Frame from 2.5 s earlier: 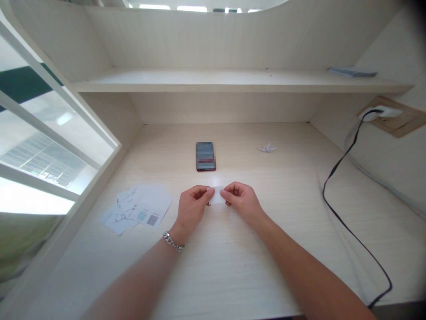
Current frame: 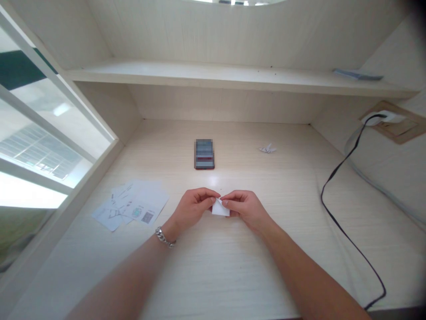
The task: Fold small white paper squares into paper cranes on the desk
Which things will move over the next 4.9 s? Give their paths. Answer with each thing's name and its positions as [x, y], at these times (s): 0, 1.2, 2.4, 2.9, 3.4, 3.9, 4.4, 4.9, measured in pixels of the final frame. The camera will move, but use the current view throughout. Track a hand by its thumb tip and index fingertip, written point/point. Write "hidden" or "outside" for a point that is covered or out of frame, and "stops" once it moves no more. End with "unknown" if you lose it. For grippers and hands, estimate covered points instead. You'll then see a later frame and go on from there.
left hand: [216, 199]/[220, 198] [219, 200]/[217, 194] [218, 198]/[215, 192] [214, 194]/[216, 189] [219, 199]/[214, 193] [219, 199]/[211, 192] [220, 198]/[214, 190] [217, 194]/[208, 187]
right hand: [223, 202]/[221, 201] [220, 203]/[219, 202] [219, 204]/[220, 202] [219, 204]/[222, 201] [218, 204]/[219, 202] [219, 204]/[219, 209] [221, 202]/[222, 209] [222, 202]/[223, 208]

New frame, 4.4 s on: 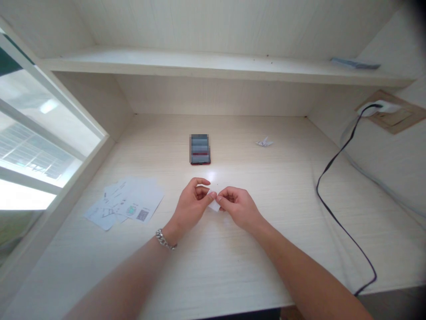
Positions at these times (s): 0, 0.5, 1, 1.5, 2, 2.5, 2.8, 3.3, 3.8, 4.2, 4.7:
small white folded paper square: [214, 204] [212, 198] [212, 198] [216, 202] [222, 218] [223, 221] [236, 209] [225, 222] [225, 210] [221, 202] [219, 209]
left hand: [216, 194]/[209, 185] [213, 189]/[204, 183] [212, 190]/[204, 181] [214, 194]/[212, 187] [207, 212]/[211, 215] [216, 215]/[219, 220] [207, 210]/[211, 215] [214, 217]/[217, 222] [212, 207]/[218, 206] [214, 198]/[215, 196] [219, 198]/[219, 202]
right hand: [217, 197]/[218, 204] [218, 198]/[219, 204] [219, 198]/[219, 203] [220, 197]/[219, 202] [227, 210]/[227, 215] [225, 215]/[224, 219] [236, 204]/[236, 207] [229, 215]/[227, 218] [230, 204]/[230, 208] [226, 198]/[223, 202] [222, 201]/[223, 207]

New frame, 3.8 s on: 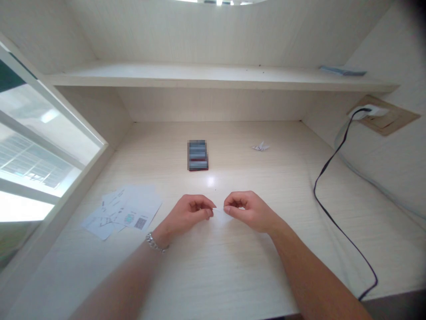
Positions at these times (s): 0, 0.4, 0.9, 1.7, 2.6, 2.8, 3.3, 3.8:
small white folded paper square: [222, 216] [218, 208] [216, 215] [216, 214] [211, 204] [214, 207] [211, 202] [212, 195]
left hand: [210, 213]/[215, 212] [211, 204]/[212, 202] [216, 203]/[216, 208] [215, 199]/[215, 205] [204, 192]/[204, 195] [213, 197]/[212, 200] [210, 195]/[210, 194] [214, 201]/[210, 189]
right hand: [228, 209]/[227, 214] [223, 204]/[221, 207] [220, 207]/[221, 213] [221, 207]/[222, 211] [222, 202]/[222, 206] [221, 206]/[221, 210] [217, 202]/[219, 208] [216, 200]/[218, 203]

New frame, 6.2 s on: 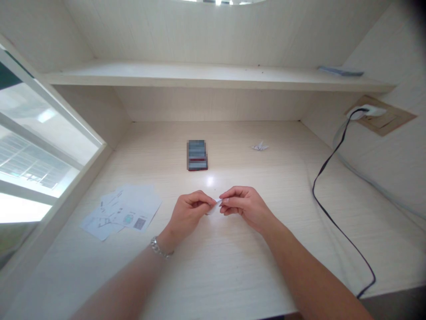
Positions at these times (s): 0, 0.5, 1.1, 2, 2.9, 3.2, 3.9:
left hand: [213, 204]/[216, 206] [219, 207]/[219, 206] [212, 199]/[214, 195] [217, 209]/[214, 193] [213, 201]/[208, 193] [212, 201]/[208, 195] [213, 201]/[211, 194]
right hand: [225, 202]/[222, 198] [219, 205]/[216, 206] [219, 202]/[215, 204] [219, 201]/[218, 202] [222, 195]/[219, 196] [219, 201]/[219, 208] [222, 201]/[220, 207]

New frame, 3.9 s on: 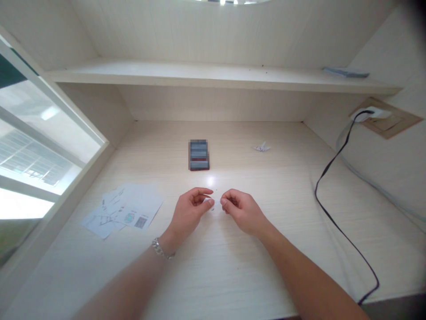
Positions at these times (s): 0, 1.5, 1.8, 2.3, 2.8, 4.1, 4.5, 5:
left hand: [215, 201]/[213, 194] [215, 205]/[217, 208] [218, 207]/[219, 212] [216, 205]/[217, 210] [214, 205]/[215, 209] [215, 205]/[215, 210] [214, 203]/[215, 207] [211, 199]/[211, 201]
right hand: [224, 201]/[222, 207] [220, 207]/[218, 212] [223, 210]/[226, 214] [225, 212]/[225, 215] [224, 212]/[221, 214] [225, 212]/[225, 214] [223, 205]/[222, 207] [227, 202]/[224, 204]

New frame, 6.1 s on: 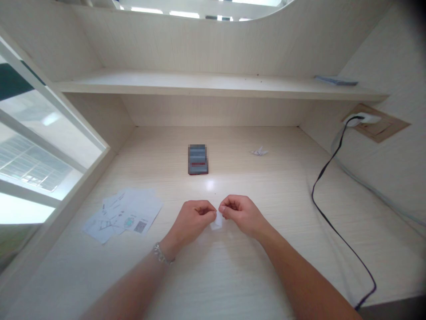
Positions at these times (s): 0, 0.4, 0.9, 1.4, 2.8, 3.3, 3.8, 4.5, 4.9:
small white folded paper square: [216, 220] [234, 203] [215, 224] [230, 203] [217, 203] [217, 200] [213, 198] [216, 203] [216, 204]
left hand: [214, 214]/[217, 220] [209, 217]/[213, 222] [212, 215]/[216, 219] [212, 213]/[216, 215] [213, 205]/[216, 200] [213, 204]/[216, 199] [213, 200]/[214, 200] [216, 205]/[216, 205] [215, 205]/[215, 192]
right hand: [221, 210]/[221, 214] [237, 194]/[237, 200] [219, 211]/[219, 216] [234, 194]/[235, 199] [223, 198]/[220, 201] [222, 198]/[222, 192] [219, 203]/[218, 197] [221, 198]/[221, 201] [222, 200]/[218, 202]

